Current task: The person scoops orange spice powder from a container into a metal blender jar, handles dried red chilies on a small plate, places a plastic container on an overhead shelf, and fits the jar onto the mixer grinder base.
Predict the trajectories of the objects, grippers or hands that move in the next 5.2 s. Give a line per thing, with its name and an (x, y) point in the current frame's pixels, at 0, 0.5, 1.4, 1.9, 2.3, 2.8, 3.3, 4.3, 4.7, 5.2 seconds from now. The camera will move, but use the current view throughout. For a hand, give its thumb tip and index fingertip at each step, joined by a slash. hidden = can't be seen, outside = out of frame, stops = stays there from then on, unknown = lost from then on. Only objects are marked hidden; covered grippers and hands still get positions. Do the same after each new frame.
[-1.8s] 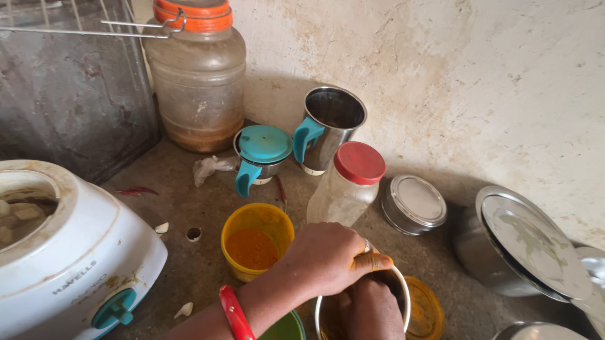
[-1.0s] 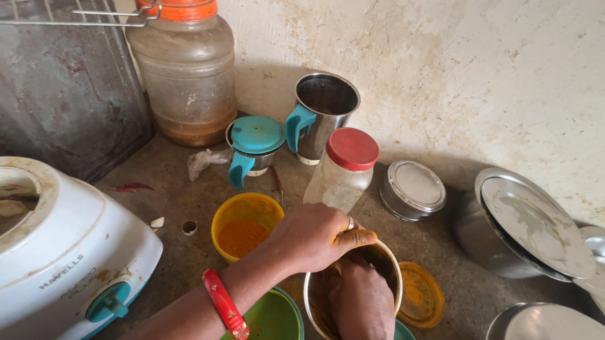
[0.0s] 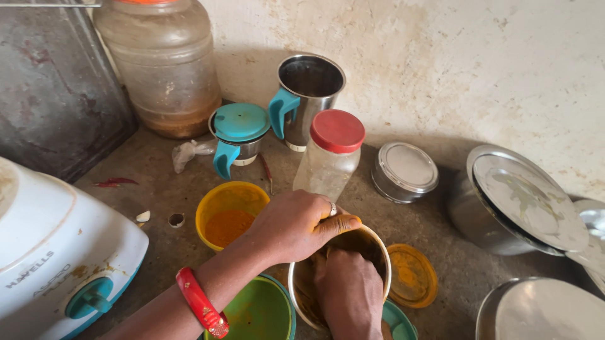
left hand: (358, 225)/(320, 231) (365, 223)/(324, 226) (366, 225)/(329, 230) (361, 227)/(326, 234) (350, 224)/(324, 228) (323, 209)/(322, 212) (329, 218)/(323, 220) (324, 213)/(320, 213) (326, 206)/(329, 201) (331, 211)/(335, 203)
right hand: (318, 262)/(331, 275) (317, 275)/(306, 230) (336, 286)/(342, 279) (325, 299)/(321, 286) (335, 276)/(332, 258) (336, 294)/(332, 247) (323, 306)/(316, 274) (343, 272)/(339, 240) (355, 259)/(343, 244) (348, 246)/(336, 225)

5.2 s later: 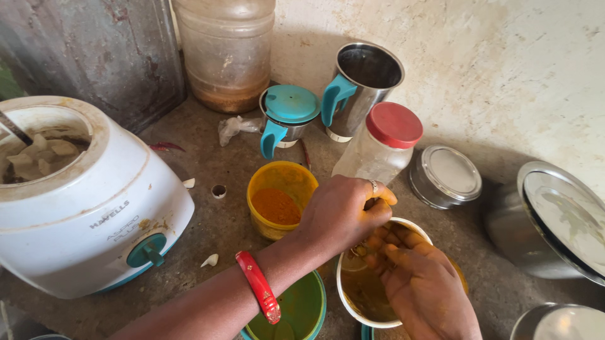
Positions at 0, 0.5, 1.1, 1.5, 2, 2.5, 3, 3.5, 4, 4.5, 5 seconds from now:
steel blender jar with teal handle and spice residue: (383, 272) (384, 270) (386, 267) (383, 271) (368, 206) (290, 148) (287, 113) (272, 111) (266, 116) (276, 117) (266, 118)
left hand: (387, 206)/(390, 199) (384, 205)/(385, 198) (381, 205)/(381, 197) (383, 190)/(371, 193) (285, 80)/(283, 113) (167, 30)/(169, 86) (181, 65)/(157, 30) (202, 140)/(212, 103) (210, 159)/(212, 108) (219, 163)/(224, 117) (207, 163)/(210, 113)
right hand: (395, 244)/(383, 221) (355, 286)/(336, 262) (342, 269)/(349, 235) (378, 270)/(377, 245) (427, 199)/(435, 182) (315, 174)/(307, 173) (311, 155)/(310, 136) (305, 161)/(294, 144) (333, 169)/(338, 119) (325, 159)/(323, 120) (330, 172)/(332, 133)

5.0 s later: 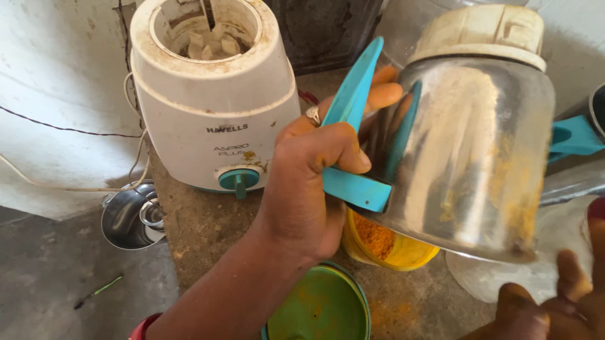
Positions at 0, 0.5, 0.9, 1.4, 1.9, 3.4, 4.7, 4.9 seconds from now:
steel blender jar with teal handle and spice residue: (471, 140) (470, 171) (513, 172) outside outside outside stops
left hand: (354, 156)/(392, 96) (331, 77)/(378, 86) (372, 87)/(408, 90) outside outside outside outside outside
right hand: (504, 260)/(550, 210) (548, 248)/(604, 204) outside outside unknown

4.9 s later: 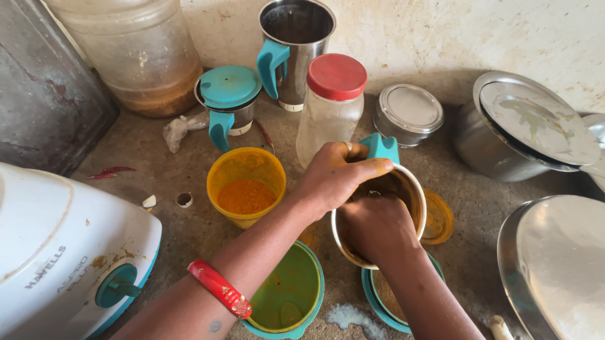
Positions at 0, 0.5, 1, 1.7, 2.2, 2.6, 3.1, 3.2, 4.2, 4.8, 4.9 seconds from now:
left hand: (389, 165)/(386, 167) (395, 171)/(390, 175) (396, 175)/(391, 179) (395, 174)/(394, 173) (390, 171)/(390, 172) (390, 164)/(389, 171) (373, 147)/(371, 173) (372, 150)/(376, 168) (384, 161)/(381, 179) (382, 177)/(379, 171) (375, 184)/(371, 171)
right hand: (355, 220)/(355, 222) (362, 218)/(355, 216) (363, 215)/(357, 214) (365, 231)/(363, 211) (354, 218)/(364, 218) (352, 209)/(364, 222) (408, 175)/(376, 172) (401, 170)/(367, 172) (387, 231)/(369, 214) (367, 252)/(346, 223) (371, 234)/(356, 218)

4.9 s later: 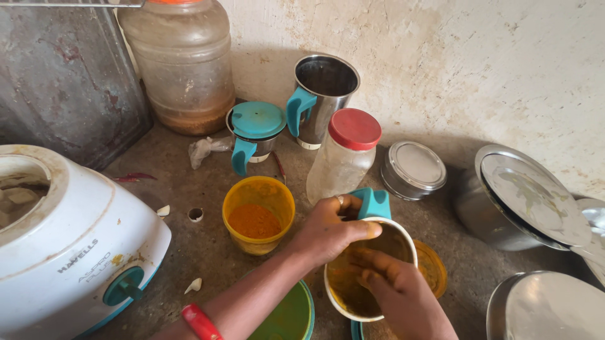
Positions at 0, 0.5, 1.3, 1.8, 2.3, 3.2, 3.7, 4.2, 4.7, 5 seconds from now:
steel blender jar with teal handle and spice residue: (370, 265) (339, 227) (265, 147) (263, 169) (267, 173) (293, 173) (389, 220) (364, 242) (362, 246) (358, 250)
left hand: (375, 229)/(373, 215) (305, 192)/(306, 170) (193, 119)/(223, 114) (231, 163)/(227, 112) (237, 163)/(234, 108) (229, 131)/(260, 132) (319, 215)/(346, 235) (323, 220)/(313, 234) (361, 205)/(361, 192) (355, 204)/(351, 200)
right hand: (364, 275)/(352, 256) (410, 228)/(424, 218) (331, 159)/(301, 150) (303, 197)/(289, 143) (308, 198)/(294, 138) (346, 208)/(328, 168) (441, 241)/(443, 227) (397, 251)/(396, 246) (376, 217)/(384, 199) (378, 220)/(383, 198)

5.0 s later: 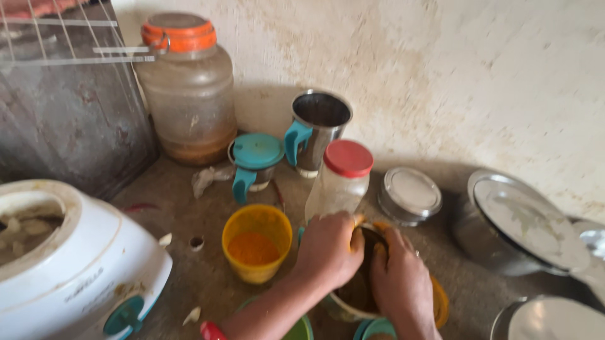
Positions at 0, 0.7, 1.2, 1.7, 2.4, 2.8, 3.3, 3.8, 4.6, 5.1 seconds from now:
steel blender jar with teal handle and spice residue: (361, 279) (362, 275) (355, 271) (350, 253) (354, 254) (350, 257) (351, 250) (347, 249) (349, 246) (354, 251)
left hand: (356, 234)/(353, 230) (355, 232)/(358, 220) (354, 229)/(351, 218) (355, 239)/(355, 231) (354, 244)/(354, 236) (345, 242)/(347, 235) (342, 244)/(345, 235) (338, 253)/(342, 246) (340, 248)/(343, 242) (346, 252)/(348, 245)
right hand: (379, 249)/(383, 227) (377, 253)/(383, 227) (369, 248)/(365, 217) (357, 245)/(351, 220) (365, 244)/(356, 220) (367, 242)/(359, 217) (367, 241)/(358, 219) (360, 238)/(352, 223) stops

